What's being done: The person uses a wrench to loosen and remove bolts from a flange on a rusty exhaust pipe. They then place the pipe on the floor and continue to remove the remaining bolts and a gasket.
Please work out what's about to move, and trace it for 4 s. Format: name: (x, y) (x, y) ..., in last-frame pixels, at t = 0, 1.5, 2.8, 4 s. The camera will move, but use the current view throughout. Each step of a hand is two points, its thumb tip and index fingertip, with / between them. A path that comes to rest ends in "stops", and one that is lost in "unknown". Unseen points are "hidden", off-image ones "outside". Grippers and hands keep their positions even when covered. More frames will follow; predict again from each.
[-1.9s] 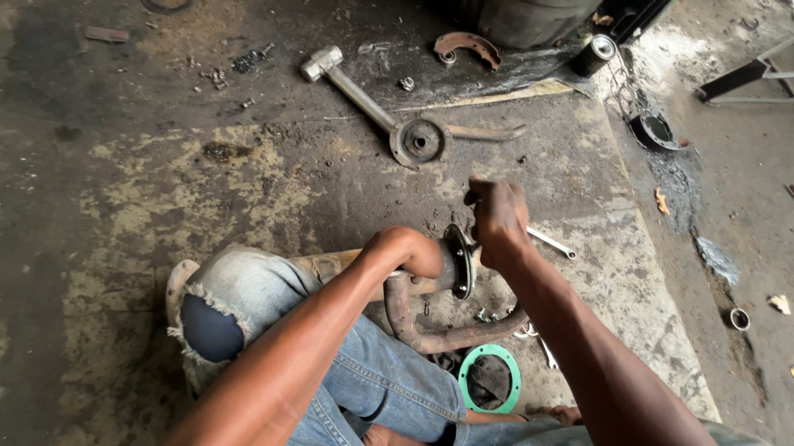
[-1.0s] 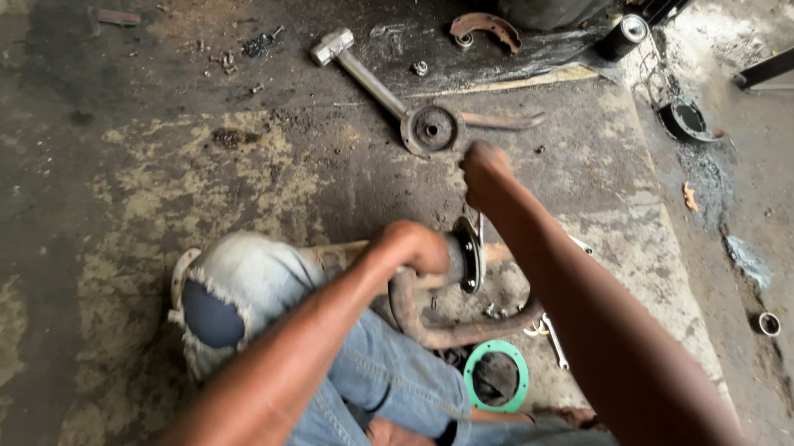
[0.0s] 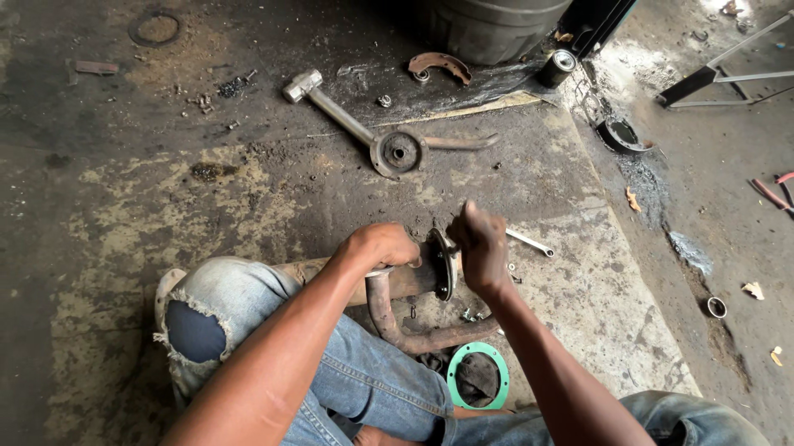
rusty exhaust pipe with flange: (375, 282) (371, 287) (368, 286) (376, 234)
small silver wrench: (457, 248) (447, 239) (442, 238) hidden
left hand: (417, 265)/(400, 257) (429, 294)/(442, 274) (427, 297)/(419, 287) (405, 214)/(389, 201)
right hand: (473, 208)/(475, 248) (442, 198)/(460, 219) (426, 162)/(429, 176) (490, 273)/(505, 283)

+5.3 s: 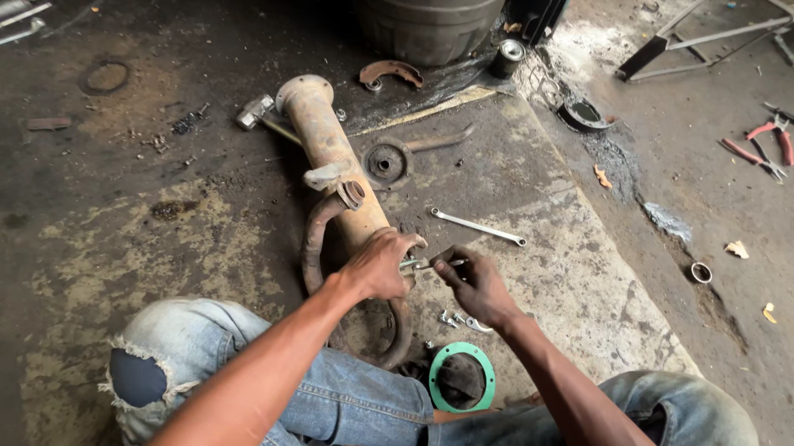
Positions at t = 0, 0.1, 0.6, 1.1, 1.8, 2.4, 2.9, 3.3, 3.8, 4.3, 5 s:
left hand: (392, 279)/(417, 246) (398, 276)/(417, 242) (397, 280)/(414, 242) (394, 280)/(414, 242) (396, 283)/(414, 239) (398, 281)/(412, 241) (400, 282)/(415, 253) (396, 281)/(412, 244) (398, 282)/(414, 256) (400, 283)/(415, 253) (403, 280)/(413, 262)
right hand: (437, 264)/(439, 268) (430, 267)/(437, 273) (429, 266)/(434, 274) (431, 262)/(433, 267) (437, 247)/(434, 260) (441, 256)/(435, 263) (453, 258)/(442, 264) (435, 262)/(433, 263) (453, 256)/(439, 265) (426, 270)/(425, 269) (460, 250)/(446, 261)

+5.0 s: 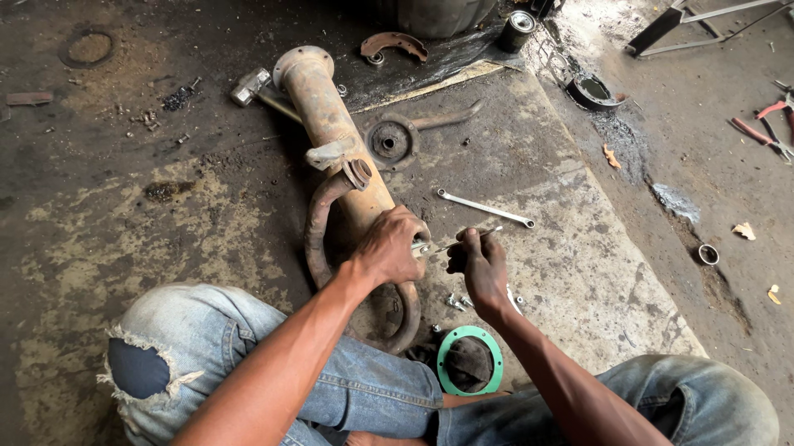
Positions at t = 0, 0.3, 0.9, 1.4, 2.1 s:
small silver wrench: (462, 240) (446, 243) (476, 222) (434, 226) (434, 213)
left hand: (410, 260)/(420, 241) (407, 255)/(413, 238) (408, 254)/(410, 248) (409, 255)/(407, 244) (425, 234)/(415, 231)
right hand: (471, 230)/(455, 241) (445, 240)/(436, 246) (477, 216)/(461, 226) (427, 227)/(423, 235) (439, 228)/(435, 204)

